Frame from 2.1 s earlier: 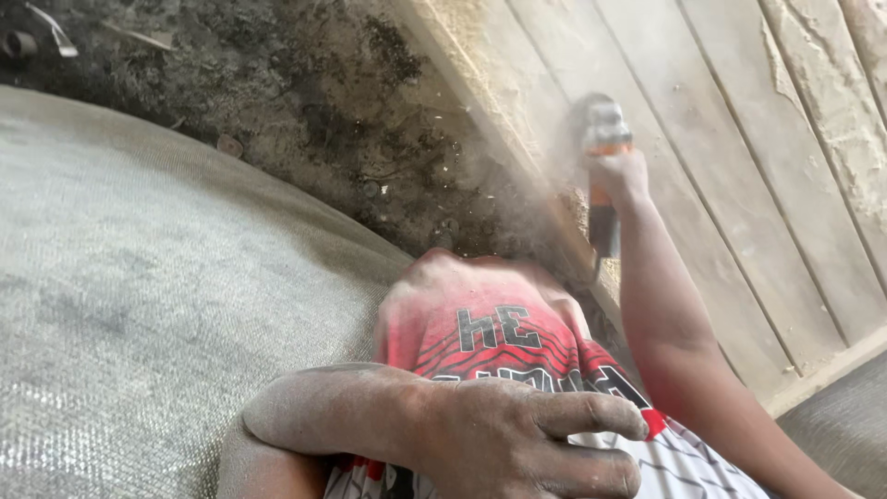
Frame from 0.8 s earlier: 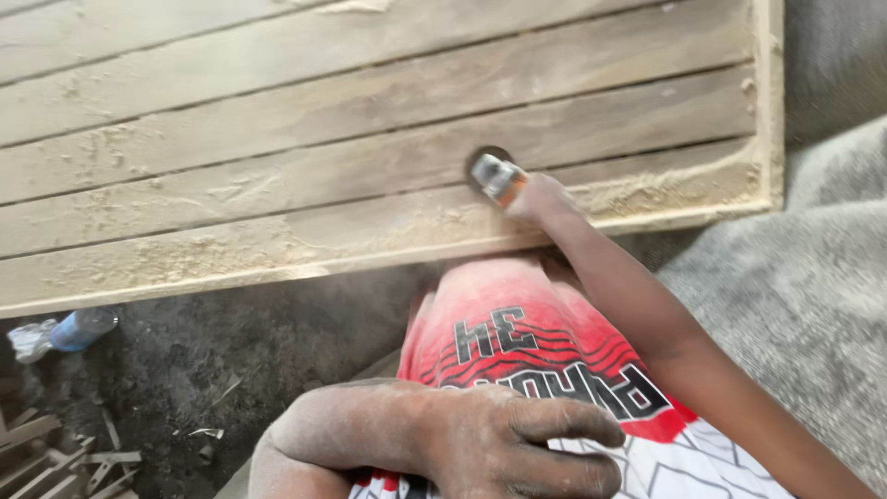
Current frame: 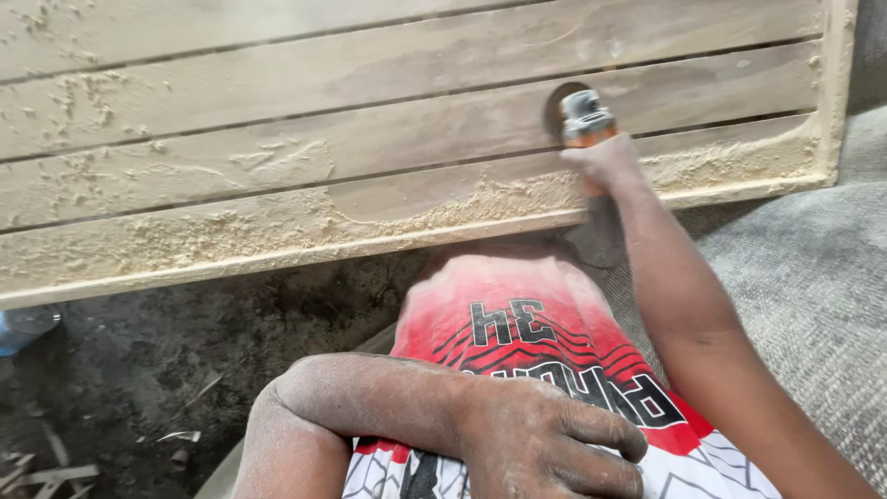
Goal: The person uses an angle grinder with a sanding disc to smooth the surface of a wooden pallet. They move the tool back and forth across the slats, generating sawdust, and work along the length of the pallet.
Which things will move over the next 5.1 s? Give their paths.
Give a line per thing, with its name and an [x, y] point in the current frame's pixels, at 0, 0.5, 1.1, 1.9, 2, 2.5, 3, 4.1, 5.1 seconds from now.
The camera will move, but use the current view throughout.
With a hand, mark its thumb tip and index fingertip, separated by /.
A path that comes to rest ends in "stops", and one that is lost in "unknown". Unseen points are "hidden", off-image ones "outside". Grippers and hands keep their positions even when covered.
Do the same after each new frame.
orange and grey angle grinder: [592, 143] [495, 187] [682, 138] [561, 116] [536, 119] [479, 108] [548, 130] [459, 116] [676, 140]
left hand: outside/[583, 493] outside [597, 470]/[603, 464] [575, 464]/[598, 441] [577, 455]/[605, 441] [505, 454]/[504, 446] [411, 496]/[430, 479] [565, 412]/[555, 412] [631, 391]/[661, 378]
right hand: [566, 158]/[590, 151] [490, 206]/[497, 182] [654, 140]/[680, 139] [533, 138]/[556, 126] [516, 142]/[538, 126] [482, 130]/[498, 113] [534, 144]/[548, 130] [457, 140]/[474, 135] [652, 141]/[671, 142]

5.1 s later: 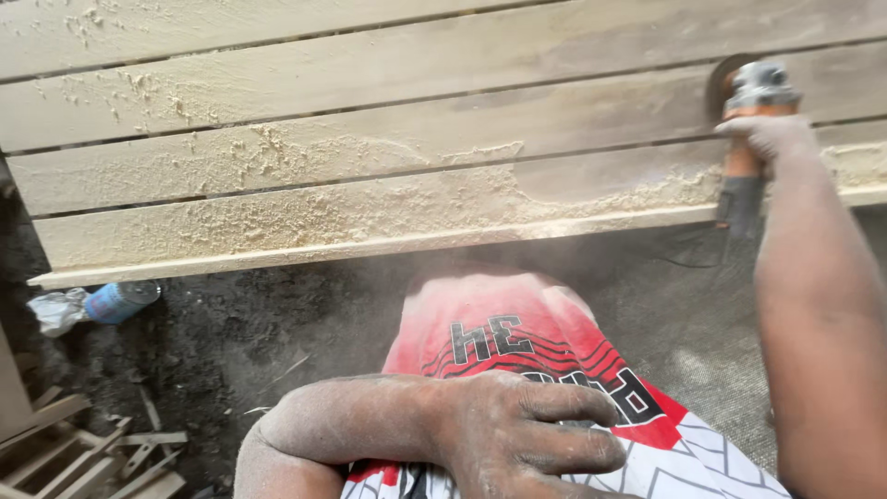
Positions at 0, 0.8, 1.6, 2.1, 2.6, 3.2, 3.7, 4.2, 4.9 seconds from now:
orange and grey angle grinder: [755, 125] [690, 98] [653, 109] [544, 151] [475, 157] [565, 140] [642, 161] [510, 203] [674, 172]
left hand: [569, 484]/[598, 478] [575, 458]/[579, 458] [598, 444]/[595, 443] [556, 454]/[574, 449] [493, 461]/[524, 452] [511, 466]/[533, 460] [574, 468]/[589, 467] [579, 484]/[589, 483] [595, 472]/[600, 485]
right hand: [721, 130]/[751, 127] [656, 114]/[684, 100] [627, 135]/[658, 109] [533, 163]/[557, 158] [464, 166]/[482, 161] [543, 155]/[570, 142] [611, 168]/[645, 161] [499, 218]/[517, 206] [647, 171]/[663, 170]

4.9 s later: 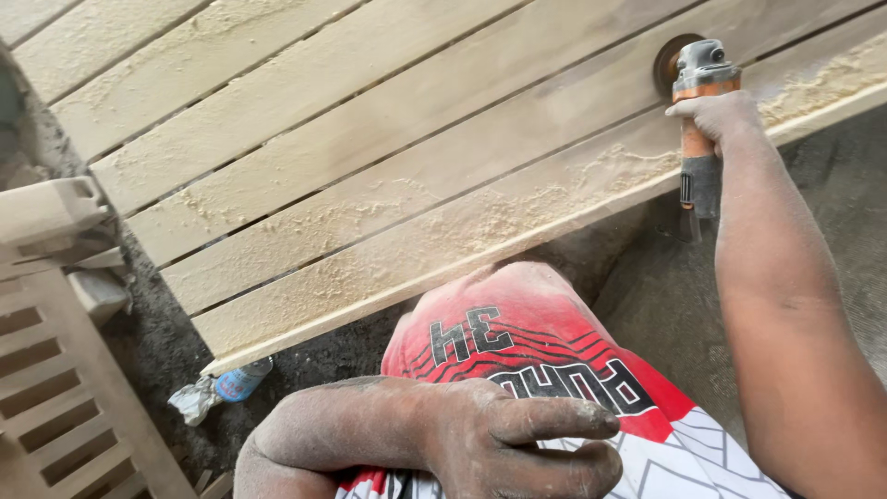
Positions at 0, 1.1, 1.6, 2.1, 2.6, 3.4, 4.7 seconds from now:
orange and grey angle grinder: [704, 105] [709, 109] [672, 102] [656, 95] [592, 135] [530, 151] [554, 146]
left hand: [564, 446]/[570, 460] [573, 439]/[594, 449] [569, 423]/[605, 437] [548, 415]/[574, 423] [538, 418]/[563, 422] [547, 433]/[581, 453] [546, 456]/[591, 470]
right hand: [668, 114]/[692, 108] [677, 124]/[730, 105] [645, 131]/[683, 105] [623, 113]/[659, 96] [575, 162]/[598, 141] [523, 176]/[544, 155] [541, 170]/[566, 149]

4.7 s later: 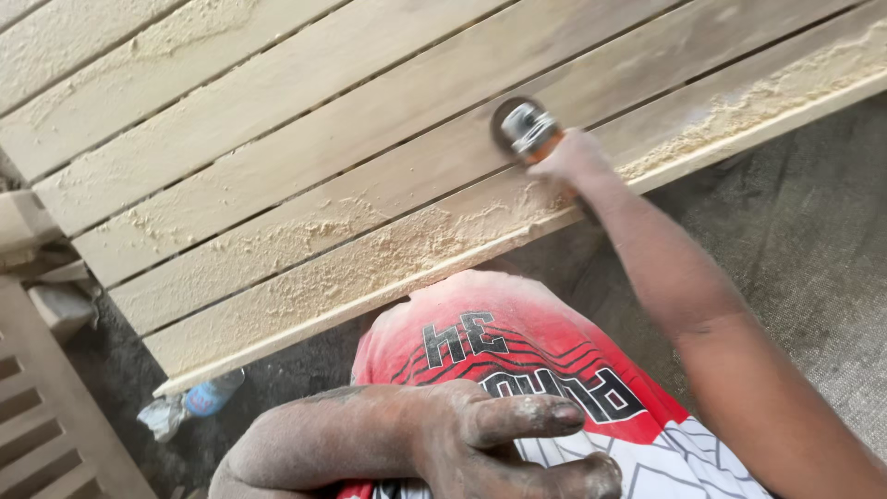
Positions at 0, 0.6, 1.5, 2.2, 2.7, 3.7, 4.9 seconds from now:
orange and grey angle grinder: [546, 150] [722, 96] [519, 164] [420, 192] [532, 152] [509, 162] [401, 194]
left hand: [549, 455]/[594, 469] [534, 453]/[572, 468] [469, 492]/[494, 481] [410, 462]/[412, 471] [412, 471]/[417, 466] [413, 468]/[430, 467] [360, 484]/[370, 463]
right hand: [533, 173]/[558, 153] [689, 101]/[733, 96] [498, 185]/[526, 167] [410, 207]/[424, 196] [509, 171]/[538, 153] [486, 179]/[512, 168] [391, 217]/[409, 202]

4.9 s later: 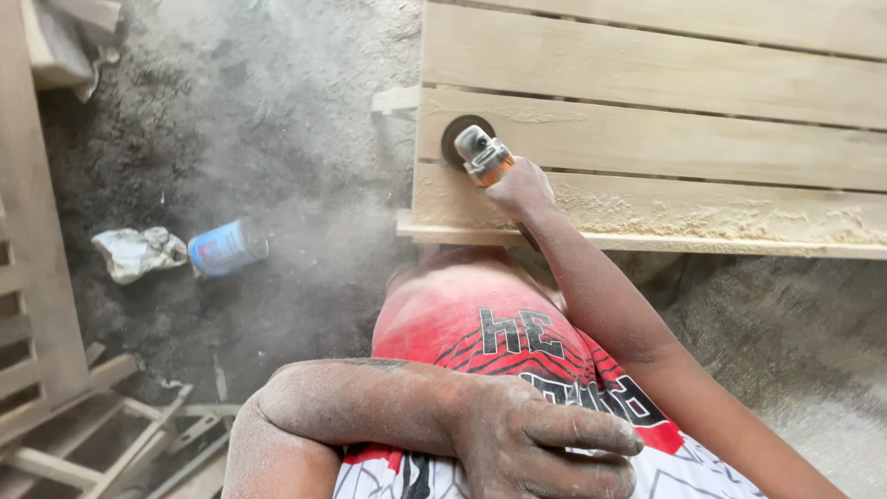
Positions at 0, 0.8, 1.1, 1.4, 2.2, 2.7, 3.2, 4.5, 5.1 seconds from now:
orange and grey angle grinder: [496, 173] [701, 183] [575, 181] [495, 181] [493, 148] [598, 162] [660, 166] [444, 150] [538, 177]
left hand: [566, 487]/[593, 471] [650, 472]/[658, 487] [626, 474]/[637, 493] [549, 459]/[563, 473] [547, 468]/[562, 475] [636, 470]/[652, 481] [654, 454]/[670, 470] [521, 467]/[548, 473] [600, 489]/outside
right hand: [479, 191]/[497, 184] [673, 176]/[690, 171] [554, 190]/[568, 183] [477, 197]/[492, 188] [477, 169]/[496, 157] [574, 176]/[596, 169] [636, 174]/[659, 171] [431, 175]/[447, 156] [519, 189]/[535, 181]

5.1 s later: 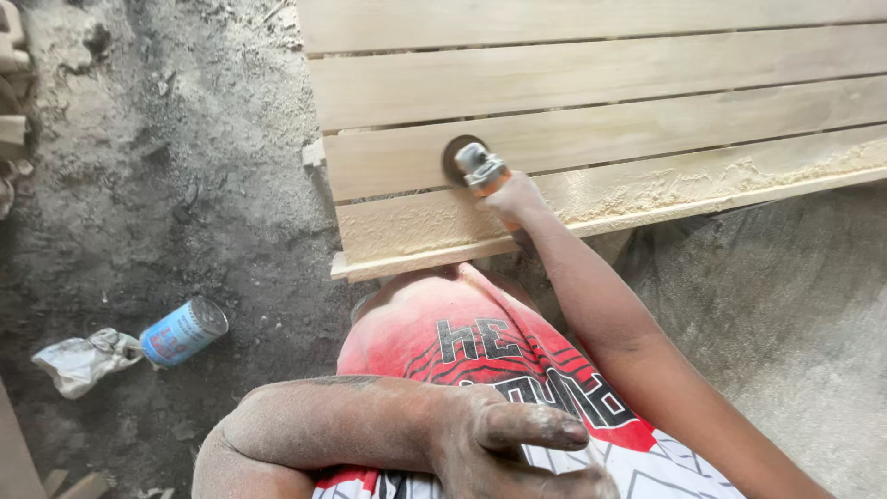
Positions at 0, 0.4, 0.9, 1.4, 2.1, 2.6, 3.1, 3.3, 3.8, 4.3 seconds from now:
orange and grey angle grinder: [492, 186] [566, 172] [634, 169] [514, 171] [406, 184] [543, 172] [598, 154] [626, 152] [675, 145] [457, 153]
left hand: [565, 466]/[593, 477] [614, 456]/[655, 456] [625, 434]/[664, 434] [613, 477]/[642, 453] [557, 495]/[592, 491] outside/[589, 498] [632, 472]/[632, 476] [637, 455]/[641, 458] [643, 435]/[668, 447] [610, 463]/[630, 468]
right hand: [475, 199]/[491, 190] [547, 185]/[564, 174] [613, 163]/[627, 161] [498, 188]/[513, 178] [401, 203]/[419, 193] [526, 192]/[542, 176] [579, 172]/[604, 163] [604, 169]/[628, 164] [649, 141]/[662, 142] [452, 174]/[465, 162]

